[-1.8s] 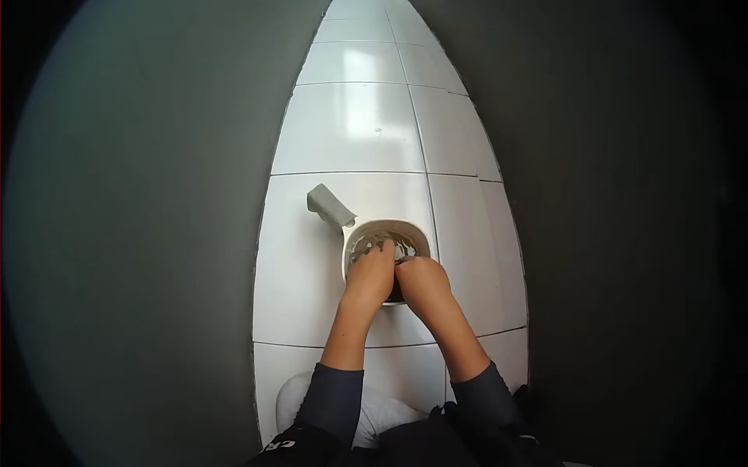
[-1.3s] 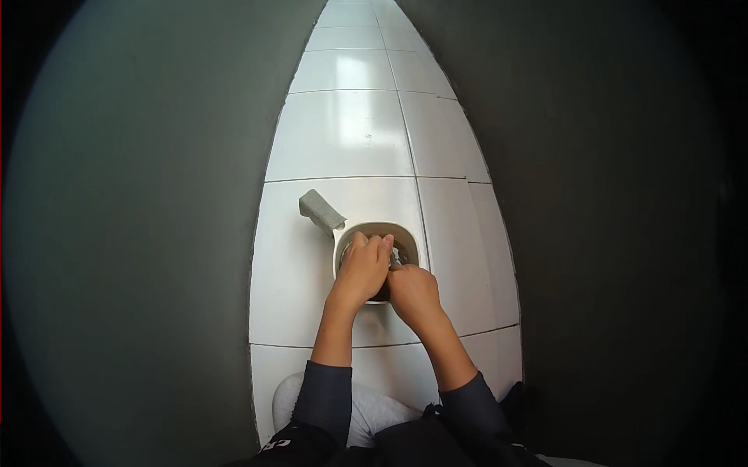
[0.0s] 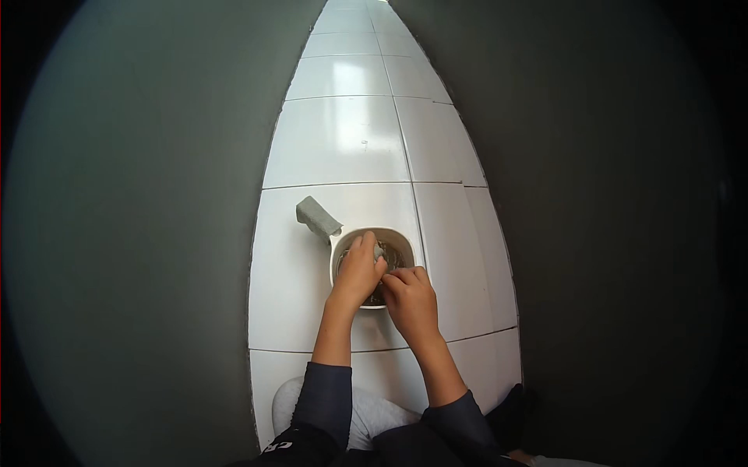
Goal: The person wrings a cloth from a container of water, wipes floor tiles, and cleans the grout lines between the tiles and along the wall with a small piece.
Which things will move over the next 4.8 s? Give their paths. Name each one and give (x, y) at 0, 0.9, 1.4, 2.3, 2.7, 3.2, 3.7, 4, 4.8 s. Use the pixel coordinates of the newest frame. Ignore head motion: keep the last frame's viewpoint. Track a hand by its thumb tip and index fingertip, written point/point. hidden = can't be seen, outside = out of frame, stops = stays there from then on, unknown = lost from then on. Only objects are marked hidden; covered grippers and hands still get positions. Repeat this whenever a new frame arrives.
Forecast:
gray-green wiping cloth: (378, 252) (379, 248) (366, 239) (472, 360) (480, 357) (476, 357) (481, 366) (483, 371) (258, 336)
left hand: (381, 258)/(373, 251) (378, 236)/(370, 246) (380, 238)/(360, 229) (479, 348)/(470, 336) (481, 355)/(477, 341) (471, 353)/(473, 344) (472, 366)/(483, 356) (478, 374)/(484, 363) (275, 350)/(271, 341)
right hand: (388, 288)/(386, 278) (384, 287)/(388, 275) (388, 286)/(387, 273) (481, 364)/(480, 349) (508, 349)/(502, 347) (503, 351)/(502, 352) (480, 375)/(490, 360) (480, 376)/(486, 368) (477, 369)/(478, 355)

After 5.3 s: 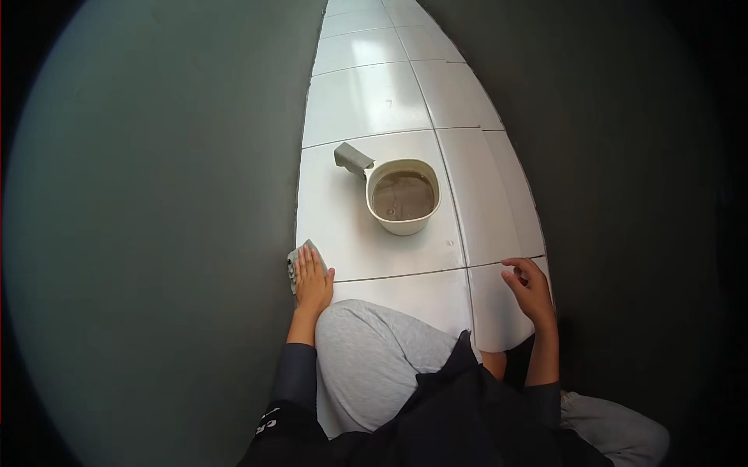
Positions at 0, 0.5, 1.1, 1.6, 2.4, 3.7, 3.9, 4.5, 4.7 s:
gray-green wiping cloth: (306, 264) (319, 252) (442, 251) (511, 247) (494, 170) (458, 233) (469, 195) (510, 257) (488, 259)
left hand: (331, 270)/(310, 250) (336, 278)/(333, 246) (439, 292)/(458, 264) (512, 282)/(529, 261) (510, 190)/(508, 167) (472, 267)/(477, 233) (488, 218)/(486, 190) (517, 299)/(528, 268) unknown
right hand: (505, 275)/(503, 266) (533, 261)/(529, 256) (548, 255)/(543, 254) (578, 247)/(567, 245) (575, 248)/(562, 247) (563, 248)/(549, 247) (563, 248)/(549, 247) (564, 247)/(550, 247) (573, 246)/(558, 246)

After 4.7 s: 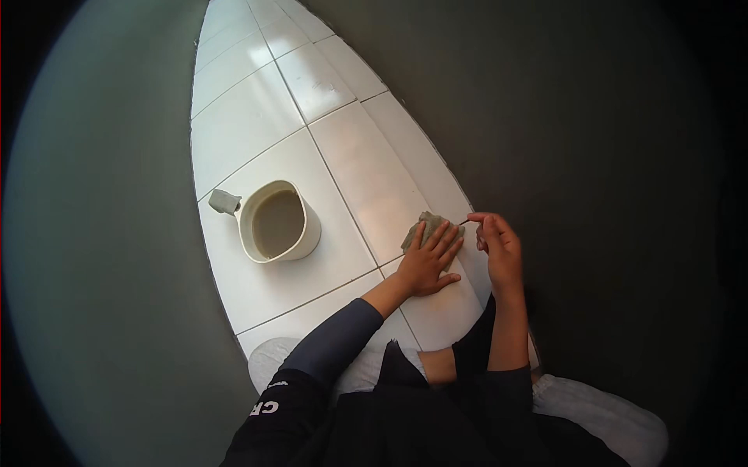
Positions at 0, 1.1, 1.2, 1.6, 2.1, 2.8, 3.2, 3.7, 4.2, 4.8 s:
gray-green wiping cloth: (396, 253) (254, 310) (268, 303) (374, 265) (416, 238) (415, 238) (397, 249) (382, 261) (365, 223) (365, 218)
small white cleaning piece: hidden hidden hidden hidden hidden hidden hidden hidden (442, 240) (417, 241)
right hand: (488, 216)/(469, 219) (479, 221)/(458, 224) (481, 221)/(462, 223) (497, 217)/(484, 210) (492, 215)/(477, 210) (485, 218)/(470, 214) (500, 216)/(487, 210) (454, 242)/(455, 227) (446, 235)/(443, 237) (422, 245)/(421, 237)

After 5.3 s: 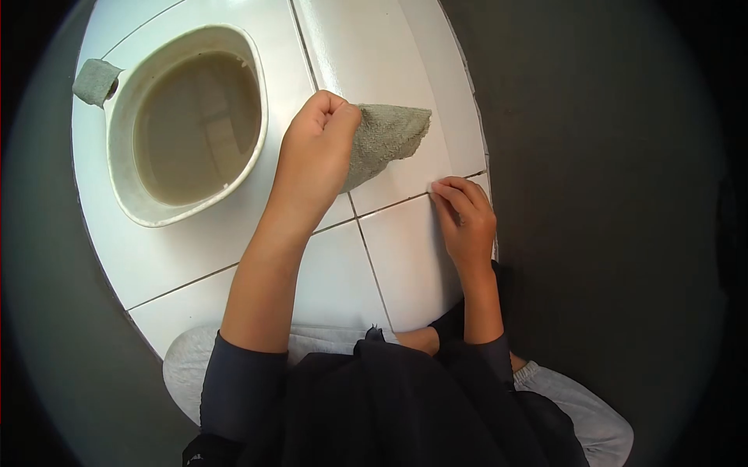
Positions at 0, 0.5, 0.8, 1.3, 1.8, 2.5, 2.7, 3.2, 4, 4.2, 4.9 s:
small white cleaning piece: (431, 188) (399, 196) (404, 196) (423, 190) (437, 185) (384, 201) (444, 183) (437, 185) (440, 185) (438, 185) (378, 202)
left hand: (354, 106)/(356, 123) (363, 104)/(363, 123) (363, 104)/(364, 123) (353, 108)/(355, 125) (353, 105)/(357, 123) (348, 100)/(356, 118) (337, 101)/(347, 116) (351, 105)/(357, 119) (357, 106)/(362, 124) (355, 107)/(360, 124) (362, 110)/(365, 126)
right hand: (436, 195)/(439, 188) (413, 207)/(411, 199) (418, 206)/(415, 198) (432, 202)/(430, 193) (444, 198)/(442, 188) (407, 217)/(400, 204) (451, 201)/(446, 187) (450, 202)/(443, 188) (451, 202)/(442, 188) (449, 203)/(441, 190) (397, 223)/(385, 206)

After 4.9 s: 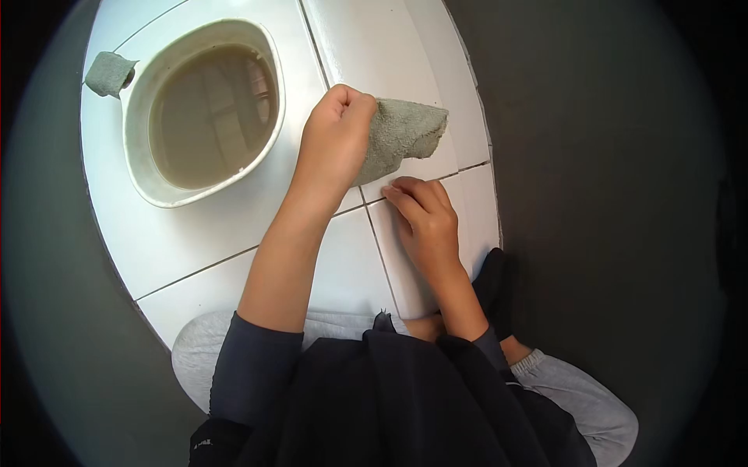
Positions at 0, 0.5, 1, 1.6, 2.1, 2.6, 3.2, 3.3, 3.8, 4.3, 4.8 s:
gray-green wiping cloth: (396, 133) (401, 125) (363, 208) (134, 298) (156, 275) (243, 233) (385, 176) (408, 169) (451, 153) (452, 142) (446, 137)
small white cleaning piece: (385, 188) (400, 185) (500, 193) (518, 211) (480, 200) (523, 193) (527, 190) (529, 190) (533, 189) (634, 240) (638, 251)
left hand: (369, 98)/(372, 113) (377, 92)/(378, 108) (362, 195)/(337, 137) (161, 309)/(137, 285) (188, 289)/(167, 253) (258, 291)/(278, 244) (390, 233)/(413, 190) (410, 224)/(433, 184) (472, 196)/(483, 150) (472, 149)/(467, 123) (459, 159)/(456, 150)
right hand: (404, 209)/(391, 191) (413, 200)/(405, 187) (504, 201)/(504, 192) (519, 223)/(521, 208) (483, 211)/(484, 199) (523, 200)/(524, 189) (528, 196)/(529, 189) (532, 197)/(533, 189) (534, 197)/(536, 188) (635, 247)/(637, 236) (639, 256)/(641, 244)

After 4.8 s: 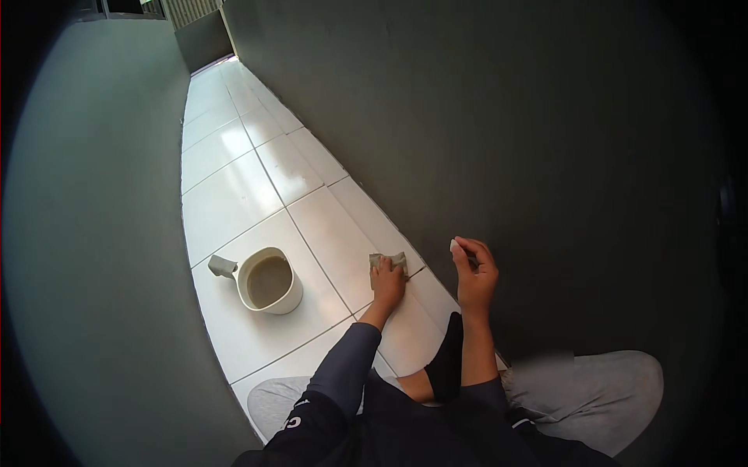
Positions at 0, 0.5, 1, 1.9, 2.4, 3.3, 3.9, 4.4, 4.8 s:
gray-green wiping cloth: (389, 267) (312, 283) (248, 344) (264, 417) (267, 414) (272, 415) (269, 414) (265, 415) (195, 360)
small white cleaning piece: (453, 244) (471, 243) (443, 272) (303, 283) hidden hidden hidden hidden (341, 342)
left hand: (403, 275)/(399, 271) (286, 283)/(293, 273) (231, 346)/(231, 339) (263, 424)/(250, 418) (279, 432)/(261, 417) (277, 427)/(260, 416) (278, 426)/(256, 416) (277, 430)/(255, 419) (180, 361)/(182, 356)
right hand: (455, 245)/(457, 239) (480, 244)/(479, 232) (455, 272)/(449, 258) (304, 278)/(302, 269) (254, 298)/(263, 286) (272, 306)/(273, 301) (279, 312)/(279, 307) (307, 340)/(292, 330) (339, 347)/(340, 337)

